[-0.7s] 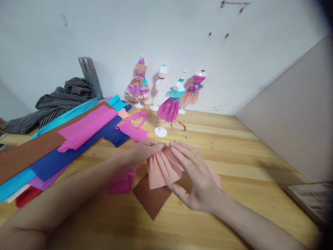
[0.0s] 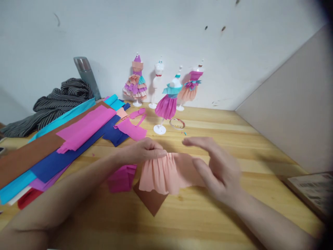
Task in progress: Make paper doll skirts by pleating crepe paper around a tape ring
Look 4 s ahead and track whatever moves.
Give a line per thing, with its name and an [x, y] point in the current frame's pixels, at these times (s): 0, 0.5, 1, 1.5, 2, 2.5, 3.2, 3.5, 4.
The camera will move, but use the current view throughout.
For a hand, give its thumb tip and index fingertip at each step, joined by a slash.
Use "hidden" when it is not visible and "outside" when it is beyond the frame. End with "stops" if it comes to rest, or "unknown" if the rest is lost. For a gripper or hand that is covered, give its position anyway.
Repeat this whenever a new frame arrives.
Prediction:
peach crepe paper strip: [171, 172] [172, 170] [175, 172] [176, 171] [176, 170] [177, 170] [182, 172] [182, 177] [182, 186]
white tape ring: hidden [167, 148] [167, 148] [167, 148] [168, 149] [168, 149] [168, 148] [171, 152] [169, 161]
left hand: [170, 153]/[149, 155] [168, 154]/[152, 159] [169, 157]/[156, 163] [170, 159]/[158, 164] [171, 162]/[156, 165] [170, 163]/[159, 168] [170, 162]/[157, 168] [166, 159]/[159, 163] [162, 162]/[161, 168]
right hand: [193, 161]/[184, 152] [178, 156]/[183, 161] [179, 158]/[183, 168] [179, 159]/[181, 166] [179, 159]/[186, 165] [179, 158]/[185, 164] [176, 156]/[189, 163] [179, 154]/[186, 155] [178, 163]/[188, 171]

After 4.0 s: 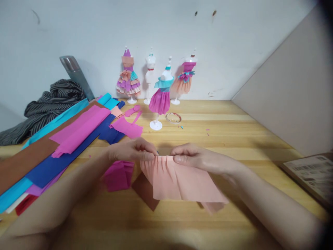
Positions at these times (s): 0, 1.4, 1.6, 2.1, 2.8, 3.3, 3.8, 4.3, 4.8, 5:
peach crepe paper strip: [177, 181] [162, 154] [161, 157] [162, 161] [161, 167] [159, 168] [156, 173] [167, 174] [174, 175] [172, 179]
white tape ring: [163, 157] hidden hidden hidden hidden hidden [159, 151] [158, 147] [160, 145] [161, 148]
left hand: [156, 159]/[157, 164] [157, 136]/[145, 147] [157, 138]/[143, 146] [158, 142]/[143, 147] [162, 146]/[144, 151] [162, 148]/[143, 151] [157, 153]/[141, 157] [161, 159]/[146, 162] [165, 159]/[153, 163] [166, 163]/[152, 165]
right hand: [172, 158]/[183, 165] [190, 211]/[190, 215] [170, 173]/[171, 192] [163, 179]/[170, 196] [152, 178]/[156, 185] [152, 176]/[150, 196] [184, 150]/[182, 150] [171, 155]/[183, 162] [173, 162]/[178, 171] [170, 167]/[170, 173]

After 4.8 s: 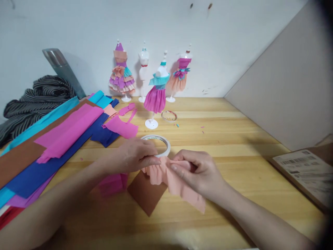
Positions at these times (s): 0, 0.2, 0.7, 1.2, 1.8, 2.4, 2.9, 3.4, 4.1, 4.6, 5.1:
peach crepe paper strip: [171, 177] [168, 182] [168, 178] [169, 176] [164, 175] [166, 179] [163, 178] [168, 180] [167, 179] [168, 178] [170, 176]
left hand: [161, 161]/[148, 165] [162, 165]/[148, 167] [163, 166]/[147, 168] [163, 165]/[149, 167] [162, 163]/[146, 167] [163, 167]/[149, 169] stops
right hand: [169, 164]/[175, 172] [166, 169]/[166, 175] [171, 161]/[175, 170] [172, 161]/[174, 170] [174, 167]/[173, 172] [169, 167]/[177, 181] [169, 169]/[170, 178] [168, 165]/[170, 172] [167, 166]/[171, 174] [168, 162]/[177, 171] [165, 162]/[179, 160]

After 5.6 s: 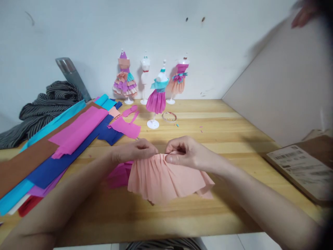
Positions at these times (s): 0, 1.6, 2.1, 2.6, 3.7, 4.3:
peach crepe paper strip: [166, 178] [164, 170] [168, 176] [164, 174] [172, 170] [171, 169]
white tape ring: [161, 153] [160, 143] [158, 152] [160, 150] [165, 144] [165, 143]
left hand: [156, 151]/[145, 164] [162, 150]/[144, 153] [164, 170]/[148, 166] [165, 156]/[146, 157] [163, 158]/[158, 164] [163, 155]/[161, 163]

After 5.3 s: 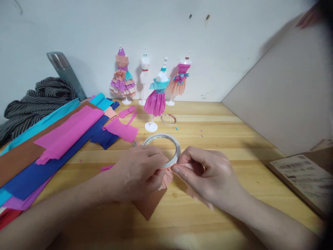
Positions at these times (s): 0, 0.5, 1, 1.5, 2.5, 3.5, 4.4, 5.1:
peach crepe paper strip: [169, 178] [164, 185] [172, 172] [182, 192] [183, 185] [192, 189] [183, 179] [171, 186]
white tape ring: [161, 151] [165, 160] [158, 148] [161, 149] [160, 148] [162, 149] [161, 153] hidden
left hand: [159, 166]/[157, 176] [167, 164]/[148, 169] [159, 155]/[147, 165] [173, 171]/[156, 171] [172, 170]/[156, 170] [172, 172]/[158, 171] [172, 169]/[154, 174] [175, 161]/[157, 175]
right hand: [174, 164]/[188, 176] [164, 165]/[183, 170] [177, 164]/[194, 171] [178, 172]/[181, 185] [175, 167]/[178, 176] [174, 164]/[183, 175] [168, 163]/[183, 157] [175, 150]/[185, 162]

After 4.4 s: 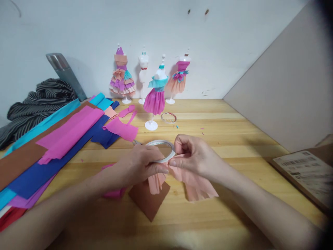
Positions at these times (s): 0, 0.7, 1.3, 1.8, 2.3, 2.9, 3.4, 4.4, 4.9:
peach crepe paper strip: [182, 176] [171, 184] [158, 181] [156, 184] [161, 186] [168, 165] [166, 168] [168, 174] [164, 172]
white tape ring: [160, 151] hidden hidden hidden [159, 151] [148, 142] [148, 142] [162, 147] [157, 146]
left hand: [171, 167]/[154, 172] [173, 159]/[157, 173] [164, 146]/[163, 164] [166, 151]/[158, 169] [160, 161]/[135, 164] [158, 158]/[140, 164] [160, 161]/[140, 167] [159, 155]/[147, 164] [154, 157]/[145, 162]
right hand: [168, 161]/[182, 155] [174, 147]/[184, 159] [181, 176]/[171, 185] unknown

